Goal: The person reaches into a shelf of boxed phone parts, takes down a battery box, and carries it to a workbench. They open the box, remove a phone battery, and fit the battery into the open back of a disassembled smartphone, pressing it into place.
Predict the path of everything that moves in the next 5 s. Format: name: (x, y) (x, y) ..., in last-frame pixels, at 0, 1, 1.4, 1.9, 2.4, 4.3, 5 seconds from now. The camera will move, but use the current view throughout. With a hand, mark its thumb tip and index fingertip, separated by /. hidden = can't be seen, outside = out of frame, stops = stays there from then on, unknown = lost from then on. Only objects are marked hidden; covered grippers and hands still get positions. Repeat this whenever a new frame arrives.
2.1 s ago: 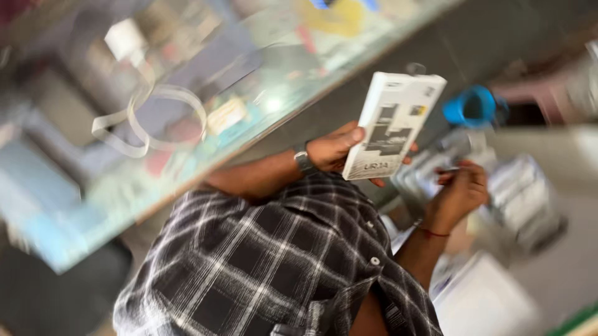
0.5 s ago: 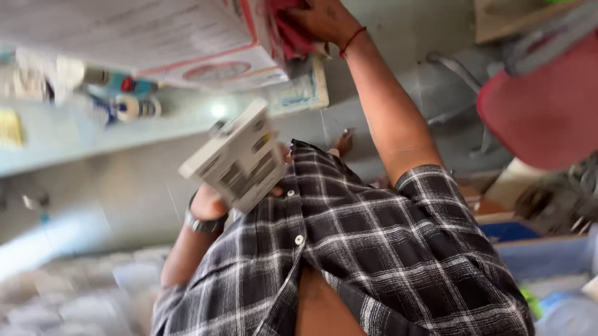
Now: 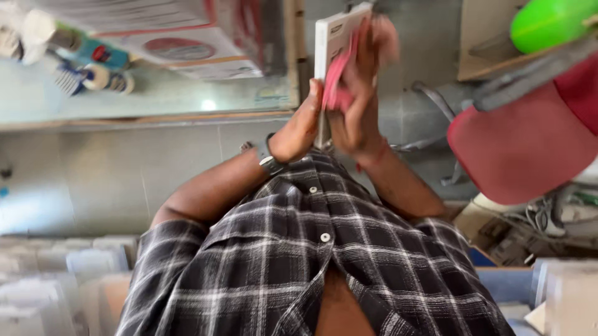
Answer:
white URJA battery box: (336, 65) (356, 39) (322, 25) (319, 53) (370, 61) outside outside
pink cloth: (360, 65) (334, 99) (295, 99) (360, 63) (446, 46) (73, 119) hidden
left hand: (313, 85)/(348, 83) (341, 76)/(356, 49) (306, 52)/(362, 44) (289, 36)/(340, 22) (351, 60)/(357, 35) outside outside
right hand: (358, 90)/(372, 52) (322, 136)/(331, 101) (285, 131)/(273, 80) (370, 81)/(371, 59) (427, 28)/outside unknown

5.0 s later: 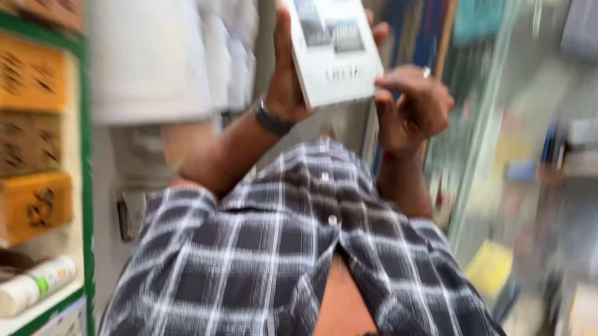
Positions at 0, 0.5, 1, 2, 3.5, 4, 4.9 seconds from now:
white URJA battery box: (332, 45) outside outside outside hidden outside outside
left hand: (275, 20)/(365, 18) outside outside outside outside outside outside
right hand: (375, 94)/(390, 76) outside outside outside unknown

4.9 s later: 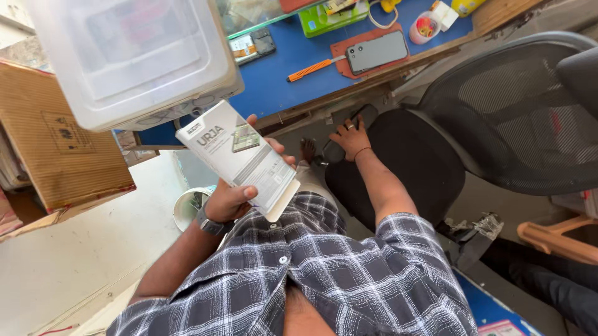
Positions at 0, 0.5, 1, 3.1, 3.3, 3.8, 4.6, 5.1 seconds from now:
white URJA battery box: (237, 159) (210, 158) (202, 119) outside outside outside outside outside
black mesh office chair: (462, 140) (467, 153) (490, 171) outside stops
left hand: (258, 187)/(254, 117) (239, 208)/(241, 120) (256, 193)/(268, 102) (331, 46)/(299, 2) (312, 14)/outside (336, 18)/outside (388, 32)/outside (356, 36)/outside
right hand: (344, 157)/(319, 128) (351, 155)/(340, 118) (384, 165)/(371, 128) outside outside outside outside/(366, 6) outside

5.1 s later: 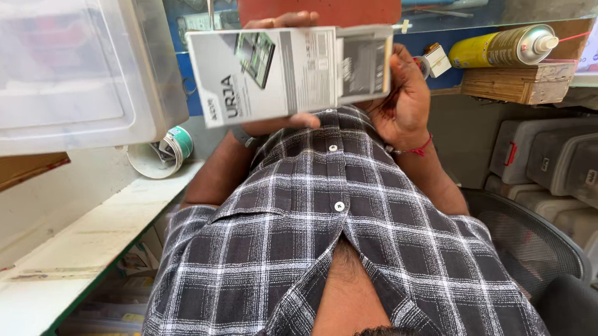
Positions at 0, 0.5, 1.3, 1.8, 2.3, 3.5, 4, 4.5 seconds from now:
white URJA battery box: (263, 75) (309, 20) (416, 28) stops
grey plastic battery tray: (360, 65) (473, 22) (354, 12) (355, 15) (366, 1) hidden hidden hidden
black URJA phone battery: (363, 67) (504, 31) (376, 0) (383, 2) outside (383, 53) (386, 56) (386, 56)
clear plastic sleeve: (363, 67) (500, 30) (372, 2) (379, 3) hidden (383, 53) (386, 56) (386, 56)
left hand: (315, 126)/(277, 27) (338, 51)/(336, 40) (326, 50)/(315, 28) (337, 36)/outside (356, 36)/outside (336, 28)/(368, 29) (339, 32)/(369, 31) (340, 30)/(368, 38)
right hand: (396, 59)/(383, 52) (512, 39)/(520, 30) (373, 1)/outside unknown

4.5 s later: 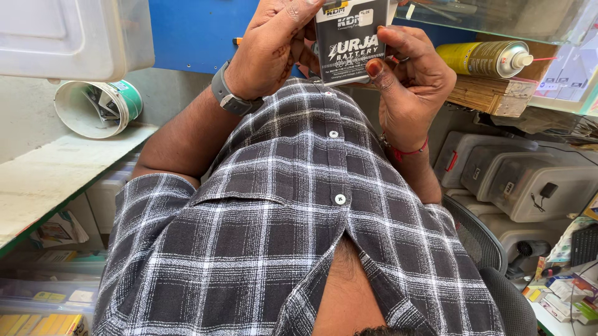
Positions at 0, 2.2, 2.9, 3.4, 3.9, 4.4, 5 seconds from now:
grey plastic battery tray: hidden hidden outside (441, 32) (402, 83) (408, 51) (413, 33)
black URJA phone battery: (352, 41) hidden outside (413, 49) (386, 91) (387, 63) (385, 54)
clear plastic sleeve: (352, 41) hidden outside (387, 17) (387, 38) (386, 59) (385, 51)

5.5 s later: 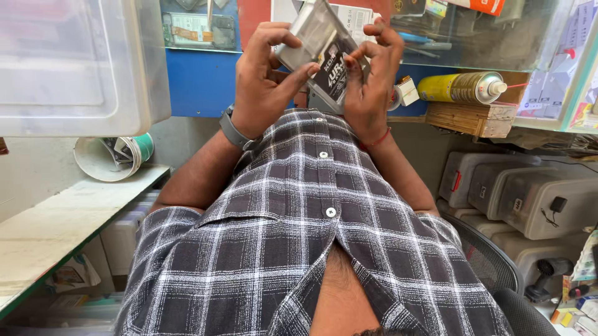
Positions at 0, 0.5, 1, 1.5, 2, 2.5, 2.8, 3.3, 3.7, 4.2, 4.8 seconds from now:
grey plastic battery tray: (322, 54) (300, 40) (287, 43) (270, 19) (296, 42) stops
black URJA phone battery: (336, 73) (316, 54) (315, 55) (353, 25) (327, 40) (318, 56) (344, 48) (340, 89) (344, 74) (335, 91) (343, 87)
clear plastic sleeve: (335, 70) (312, 52) (307, 53) (356, 23) (338, 43) (318, 65) (268, 34) (254, 57) stops
left hand: (311, 68)/(293, 44) (300, 60)/(285, 38) (283, 44)/(257, 13) (268, 15)/outside (317, 67)/(305, 66) (286, 73)/(262, 67) (222, 24)/(197, 7) (326, 82)/(328, 60) (337, 95)/(342, 66) (336, 102)/(343, 74) (340, 100)/(344, 74)
right hand: (347, 56)/(354, 53) (323, 36)/(331, 29) (327, 44)/(337, 37) (379, 17)/outside (341, 51)/(348, 10) (340, 63)/(335, 34) (363, 50)/(372, 39) (342, 74)/(347, 56) (337, 81)/(354, 74) (338, 91)/(353, 86) (339, 86)/(352, 85)

